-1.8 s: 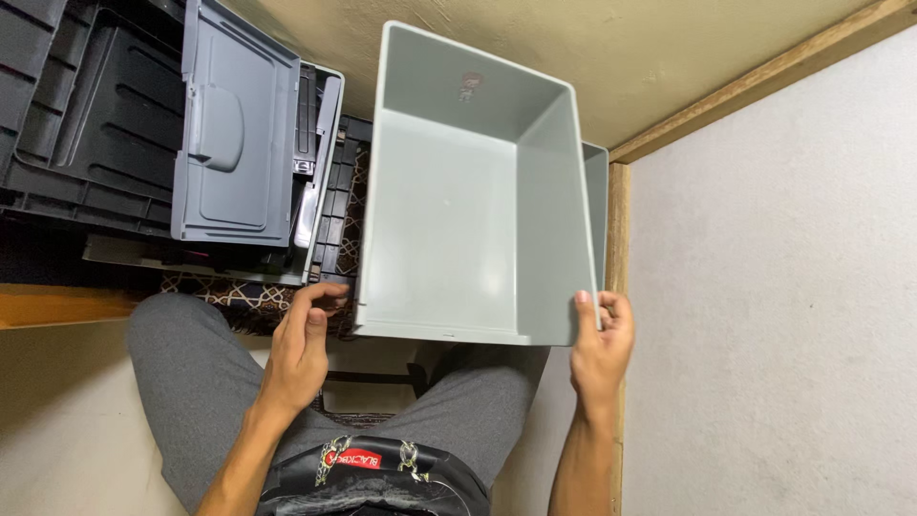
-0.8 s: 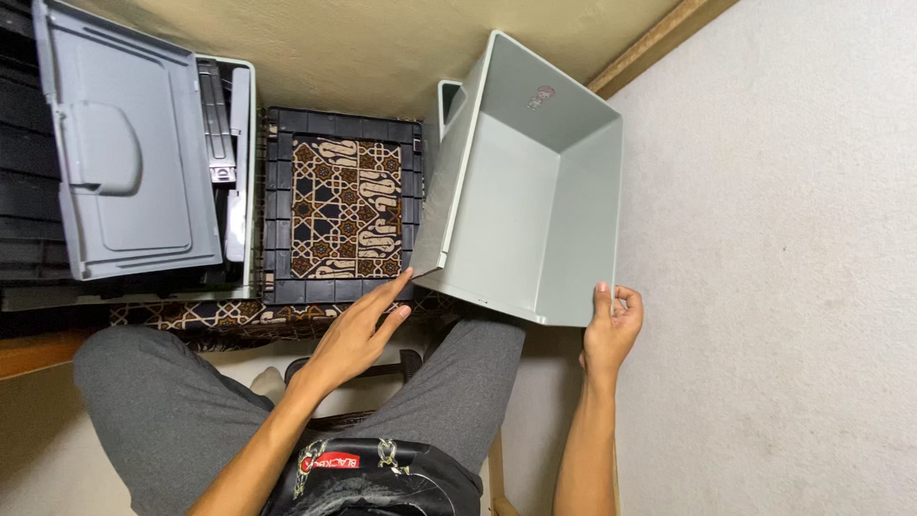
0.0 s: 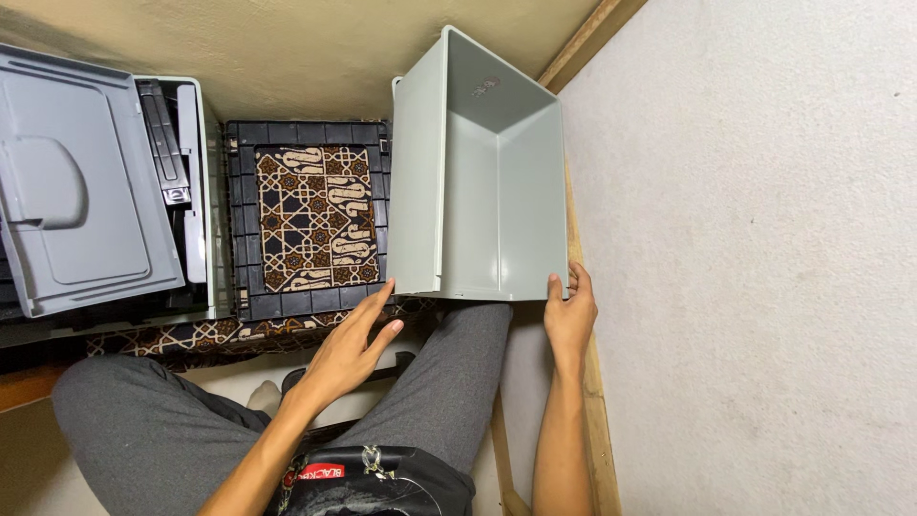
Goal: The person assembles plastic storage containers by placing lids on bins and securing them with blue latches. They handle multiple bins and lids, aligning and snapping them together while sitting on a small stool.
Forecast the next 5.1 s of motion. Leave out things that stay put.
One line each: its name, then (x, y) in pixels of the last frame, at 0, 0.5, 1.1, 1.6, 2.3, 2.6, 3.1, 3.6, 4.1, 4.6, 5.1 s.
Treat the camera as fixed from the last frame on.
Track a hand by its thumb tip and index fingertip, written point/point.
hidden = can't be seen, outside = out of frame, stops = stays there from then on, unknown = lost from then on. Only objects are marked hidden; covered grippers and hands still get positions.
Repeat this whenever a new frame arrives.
gray-green plastic drawer bin: (480, 179) (472, 176) (452, 172) stops
black rectangular plastic frame: (314, 218) (314, 218) (314, 218) (314, 218) (314, 218) (311, 219) (312, 229) (298, 269) (283, 331) (255, 384) (259, 315)
left hand: (398, 325)/(388, 279) (403, 329)/(395, 281) (380, 327)/(371, 287) (313, 332)/(303, 301) (305, 319)/(292, 289) (299, 323)/(294, 290) (290, 333)/(298, 301) (284, 380)/(284, 335) (239, 439)/(250, 385) (167, 434)/(107, 372) (96, 381)/(79, 346)
right hand: (553, 276)/(573, 263) (522, 276)/(555, 260) (404, 313)/(421, 277) (327, 325)/(332, 291) (330, 313)/(333, 283) (339, 311)/(333, 283) (349, 324)/(339, 291) (341, 369)/(330, 328) (334, 418)/(313, 383) (336, 416)/(313, 382) (365, 309)/(401, 261)

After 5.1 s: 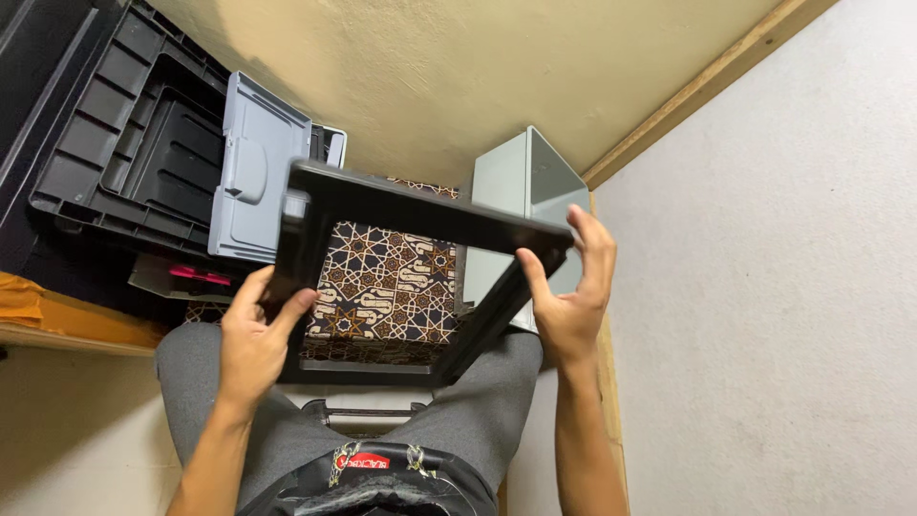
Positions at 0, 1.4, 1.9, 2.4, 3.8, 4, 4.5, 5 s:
black rectangular plastic frame: (404, 284) (377, 246) (377, 263) (356, 268) (222, 167) (228, 166) (219, 167) (203, 172)
left hand: (310, 294)/(300, 270) (290, 242)/(287, 233) (262, 264)/(271, 216) (240, 283)/(243, 232) (218, 249)/(195, 226) (235, 253)/(213, 233) (232, 258)/(201, 249) (257, 257)/(217, 255)
right hand: (528, 258)/(571, 221) (477, 262)/(469, 247) (484, 263)/(494, 232) (473, 273)/(470, 244) (268, 334)/(287, 246) (280, 313)/(290, 241) (286, 297)/(294, 230) (314, 269)/(298, 210)

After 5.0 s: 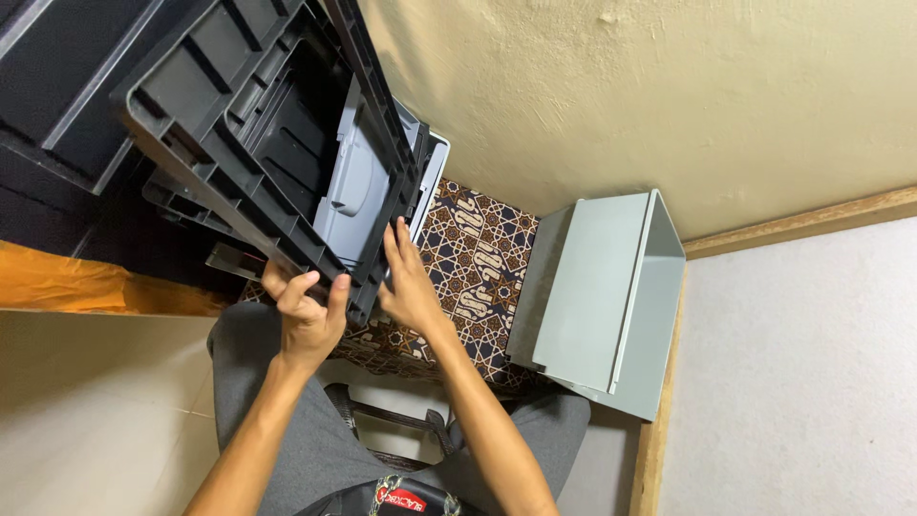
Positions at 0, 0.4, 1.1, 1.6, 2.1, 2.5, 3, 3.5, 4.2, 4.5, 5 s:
gray-green plastic drawer bin: (609, 300) (609, 300) (609, 300) (609, 300) (609, 300) (609, 300) (609, 300) (615, 309) (608, 311) (606, 307) (518, 263)
black rectangular plastic frame: (294, 143) (286, 145) (285, 156) (279, 165) stops
left hand: (343, 277)/(308, 276) (354, 277)/(301, 255) (326, 280)/(293, 249) (321, 303)/(296, 272) (361, 330)/(348, 302) (512, 378)/(503, 343) (645, 435)/(625, 371) (632, 401)/(648, 359) (587, 396)/(623, 373) (563, 392)/(600, 372) (441, 350)/(461, 324)
right hand: (388, 287)/(389, 222) (404, 268)/(394, 209) (402, 266)/(399, 221) (381, 279)/(395, 237) (430, 307)/(444, 269) (590, 369)/(593, 355) (660, 420)/(671, 409) (643, 428)/(673, 426) (663, 416)/(667, 416) (666, 426)/(674, 425) (600, 385)/(606, 383)

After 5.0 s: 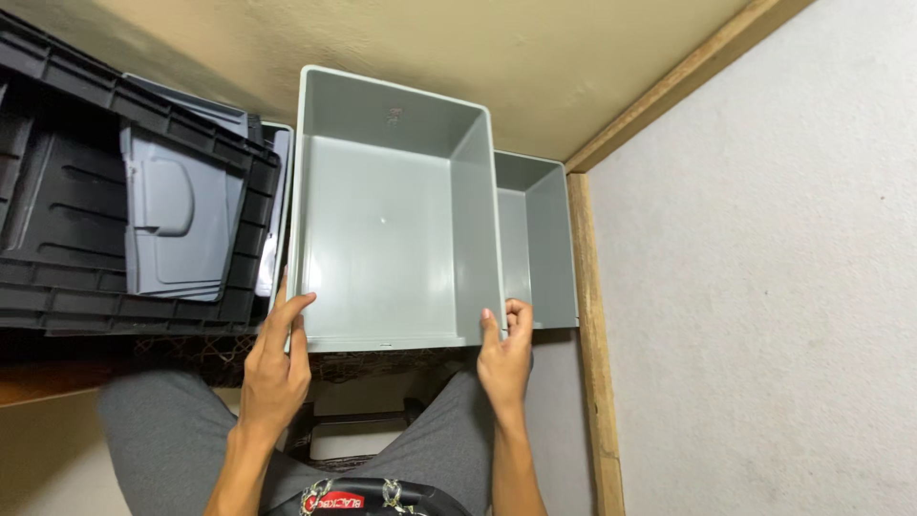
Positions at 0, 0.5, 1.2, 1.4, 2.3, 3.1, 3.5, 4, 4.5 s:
gray-green plastic drawer bin: (396, 222) (369, 253) (367, 241) (364, 243) (363, 234) (355, 238) stops
gray-green plastic drawer bin: (527, 244) (527, 244) (527, 244) (527, 244) (527, 244) (498, 238) stops
left hand: (300, 331)/(309, 300) (289, 320)/(295, 294) (295, 323)/(284, 297) (300, 329)/(284, 302) (303, 338)/(289, 300) (434, 309)/(429, 287) (437, 309)/(429, 287) (406, 331)/(397, 306) (316, 361)/(309, 327)
right hand: (486, 313)/(495, 309) (448, 309)/(454, 307) (432, 311)/(442, 306) (429, 309)/(436, 288) (435, 288)/(436, 264) (440, 308)/(444, 284) (438, 309)/(440, 285) (432, 311)/(441, 288) (405, 325)/(432, 284)

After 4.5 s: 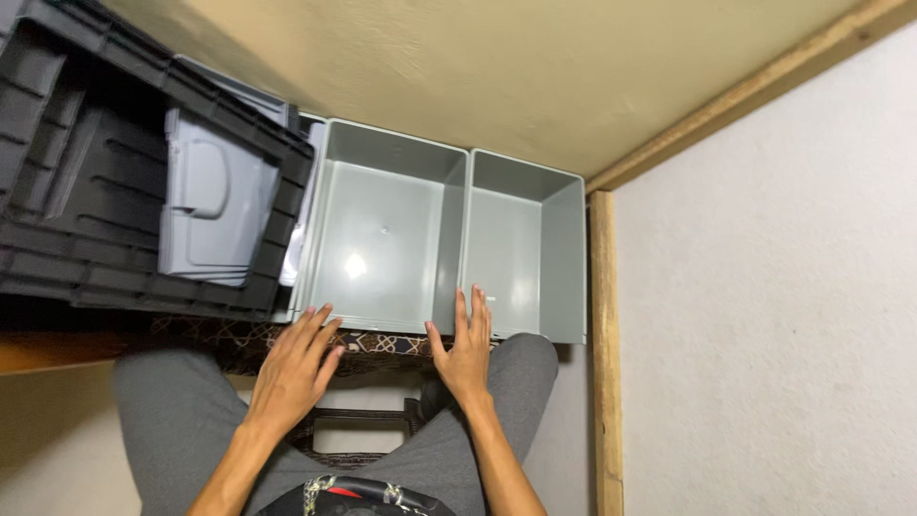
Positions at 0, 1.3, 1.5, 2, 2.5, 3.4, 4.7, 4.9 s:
left hand: (340, 352)/(335, 317) (229, 390)/(191, 344) (241, 389)/(206, 342) (289, 384)/(265, 335) (347, 382)/(333, 331) (424, 387)/(426, 338) (306, 354)/(283, 311) (261, 347)/(232, 310)
right hand: (428, 324)/(460, 287) (257, 387)/(272, 315) (274, 382)/(292, 312) (318, 375)/(346, 311) (372, 367)/(407, 310) (454, 371)/(495, 328) (355, 369)/(377, 314) (328, 360)/(344, 305)

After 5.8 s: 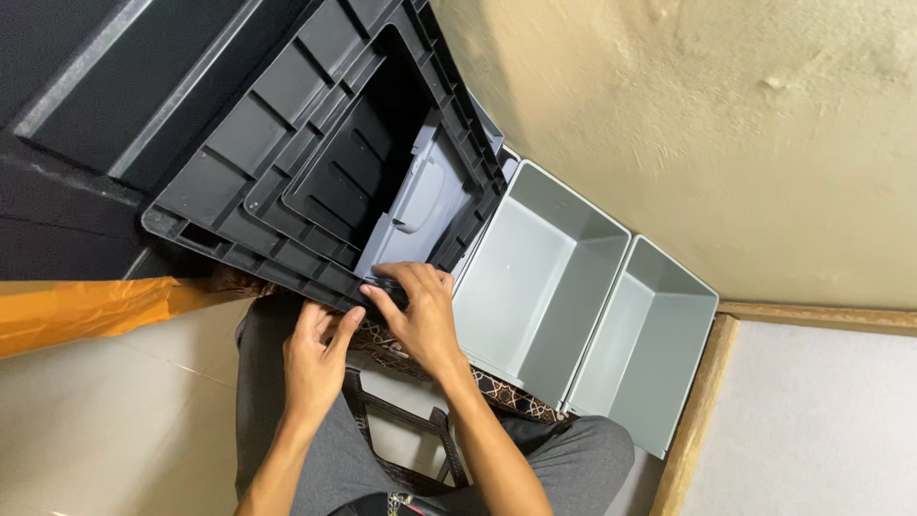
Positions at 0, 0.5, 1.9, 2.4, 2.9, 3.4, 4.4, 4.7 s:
black rectangular plastic frame: (351, 155) (345, 155) (340, 140) (356, 150) (377, 148) stops
blue-gray panel with handle: (423, 204) (415, 198) (404, 228) (416, 280) (457, 320) (517, 387) (495, 400) (491, 402)
left hand: (359, 311)/(347, 286) (353, 310)/(342, 282) (354, 315)/(344, 297) (365, 288)/(350, 279) (367, 293)/(349, 291) (381, 329)/(352, 315) (447, 374)/(434, 364) (449, 380)/(431, 363)
right hand: (367, 292)/(380, 271) (374, 256)/(364, 266) (371, 268)/(393, 290) (420, 347)/(440, 361) (468, 398)/(483, 409) (588, 452)/(577, 457) (620, 450)/(595, 422) (614, 450)/(588, 420)

